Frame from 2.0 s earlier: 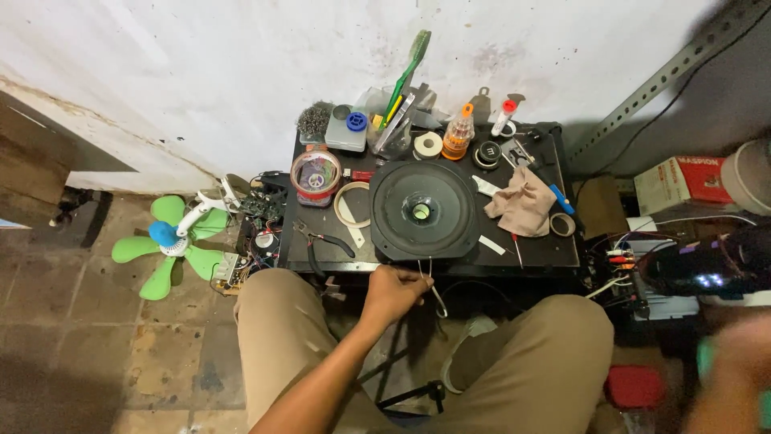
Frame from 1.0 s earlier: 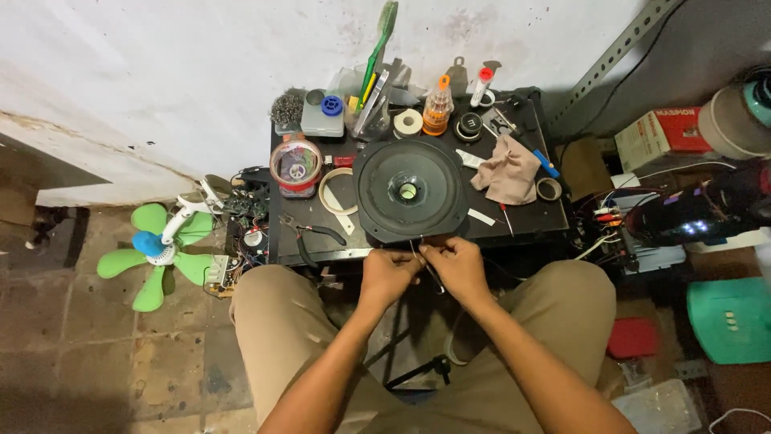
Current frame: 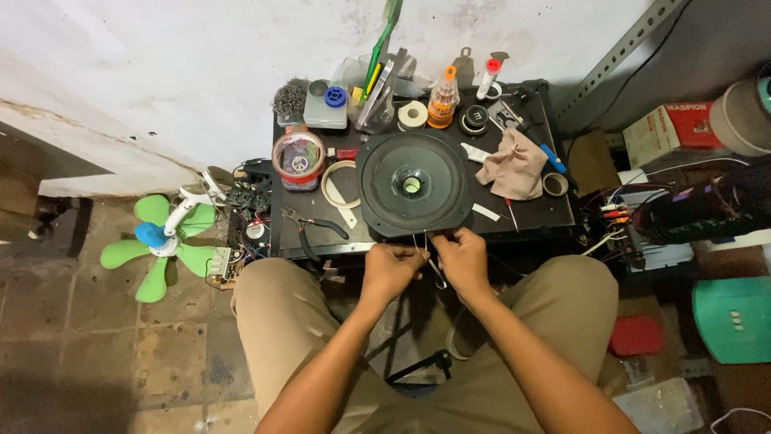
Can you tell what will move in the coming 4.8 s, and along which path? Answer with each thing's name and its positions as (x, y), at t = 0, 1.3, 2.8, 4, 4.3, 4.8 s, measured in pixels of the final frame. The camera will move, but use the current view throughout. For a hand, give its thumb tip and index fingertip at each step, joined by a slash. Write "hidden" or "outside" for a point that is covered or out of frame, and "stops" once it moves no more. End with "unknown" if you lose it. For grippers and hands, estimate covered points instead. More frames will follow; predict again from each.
white speaker wire: (434, 268) (434, 268) (415, 244) (419, 250) (425, 256) (427, 257)
left hand: (423, 258)/(421, 253) (421, 258)/(420, 254) (417, 249)/(414, 252) (406, 239)/(409, 249) stops
right hand: (438, 240)/(437, 248) (436, 239)/(433, 244) (416, 247)/(419, 246) (430, 244)/(436, 247) (435, 240)/(438, 257) (436, 241)/(439, 258)

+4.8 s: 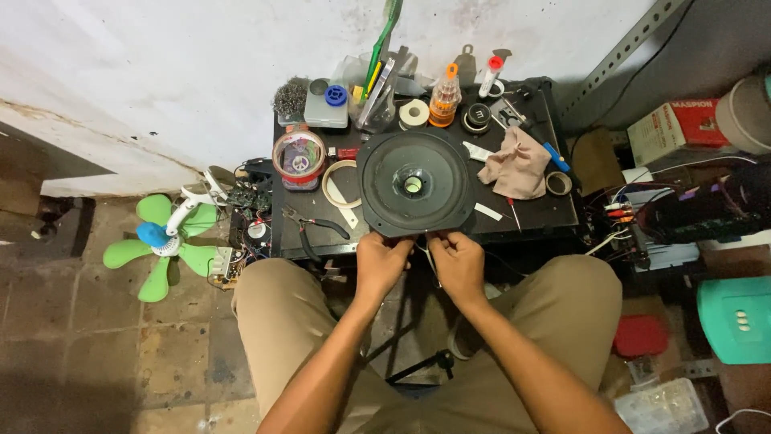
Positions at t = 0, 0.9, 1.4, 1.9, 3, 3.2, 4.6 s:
right hand: (437, 240)/(440, 257) (436, 242)/(434, 255) (438, 242)/(434, 247) (438, 242)/(433, 240) (437, 243)/(432, 245) (439, 244)/(434, 249) (436, 241)/(431, 244)

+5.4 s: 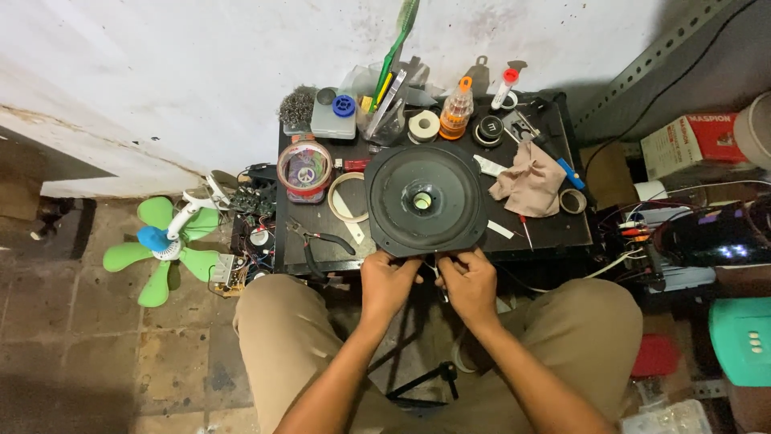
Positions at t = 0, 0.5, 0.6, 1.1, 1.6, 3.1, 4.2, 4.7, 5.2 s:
left hand: (418, 258)/(420, 258) (417, 260)/(420, 260) (417, 259)/(420, 260) (418, 259)/(419, 257) (417, 259)/(420, 257) (416, 258)/(419, 258) (419, 262)/(419, 256) (422, 257)/(417, 248) (434, 262)/(430, 266)
right hand: (447, 261)/(442, 266) (445, 261)/(440, 264) (446, 262)/(440, 263) (446, 262)/(440, 262) (445, 259)/(440, 263) (447, 261)/(441, 260) (446, 264)/(442, 256) (450, 259)/(451, 250) (485, 273)/(483, 273)

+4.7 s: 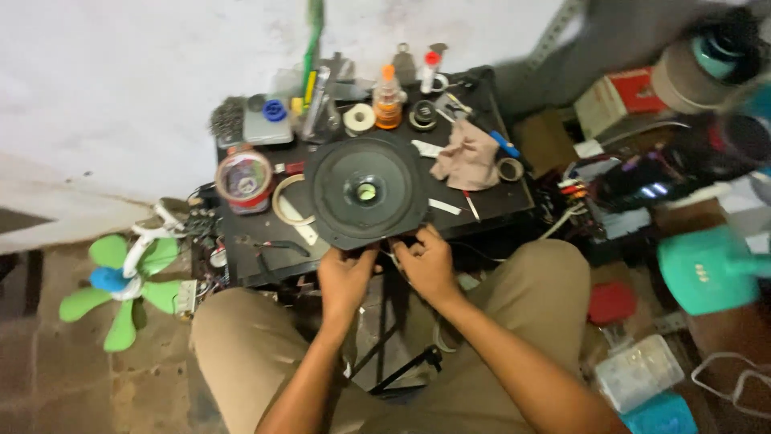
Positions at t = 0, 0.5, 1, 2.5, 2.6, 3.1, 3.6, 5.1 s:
left hand: (373, 247)/(368, 239) (383, 250)/(381, 254) (383, 251)/(382, 254) (326, 239)/(337, 252) (325, 246)/(334, 247) (384, 241)/(377, 250) (380, 240)/(382, 257) (374, 243)/(377, 257)
right hand: (404, 244)/(403, 236) (435, 251)/(434, 252) (449, 259)/(446, 252) (417, 222)/(410, 224) (416, 229)/(410, 227) (391, 234)/(391, 242) (394, 239)/(390, 242) (396, 239)/(392, 231)

